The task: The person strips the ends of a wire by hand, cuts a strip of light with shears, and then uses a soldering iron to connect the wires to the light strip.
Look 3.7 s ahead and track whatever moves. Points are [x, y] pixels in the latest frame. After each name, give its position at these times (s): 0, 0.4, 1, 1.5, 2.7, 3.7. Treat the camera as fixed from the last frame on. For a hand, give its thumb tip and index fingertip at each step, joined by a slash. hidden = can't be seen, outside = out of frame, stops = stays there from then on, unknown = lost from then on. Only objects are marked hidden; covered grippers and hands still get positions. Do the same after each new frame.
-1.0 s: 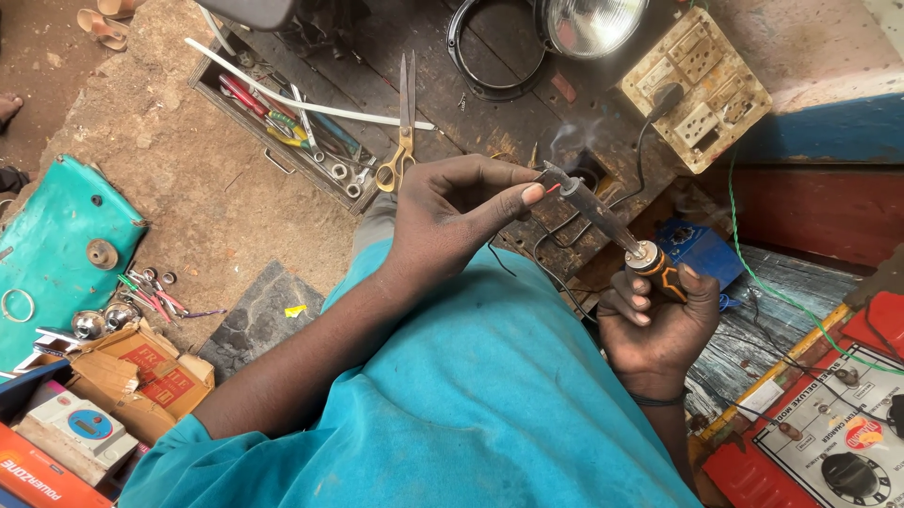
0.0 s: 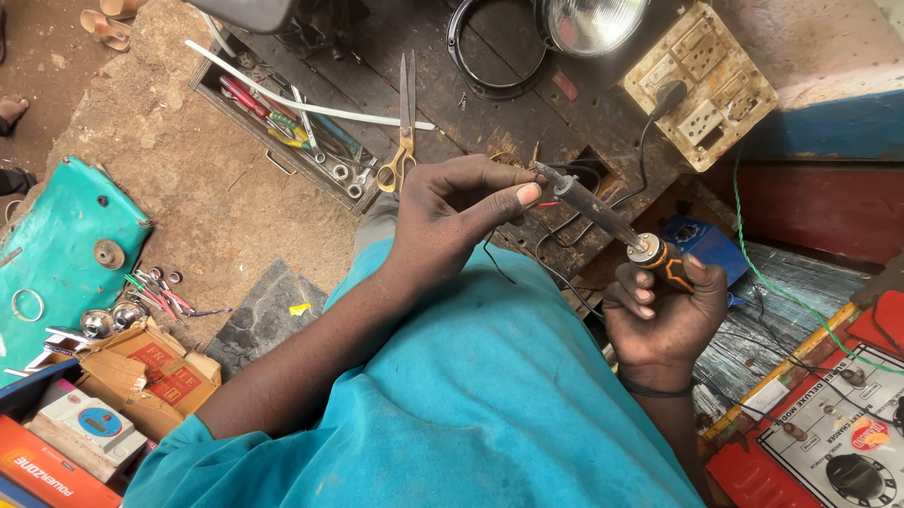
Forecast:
soldering iron with black and orange handle: [627, 236] [627, 233] [631, 231] [674, 217] [659, 213] [654, 157]
small light strip piece with red and black wires: [538, 189] [536, 188] [533, 184] [574, 263] [411, 187] hidden
left hand: [525, 196]/[536, 181] [524, 195]/[533, 182] [523, 193]/[526, 186] [558, 285]/[543, 269] [376, 162]/[379, 160] [401, 154]/[398, 139]
right hand: [700, 260]/[657, 247] [699, 257]/[657, 245] [705, 253]/[664, 243] [736, 253]/[696, 247] [718, 244]/[685, 240] [688, 177]/[650, 174]

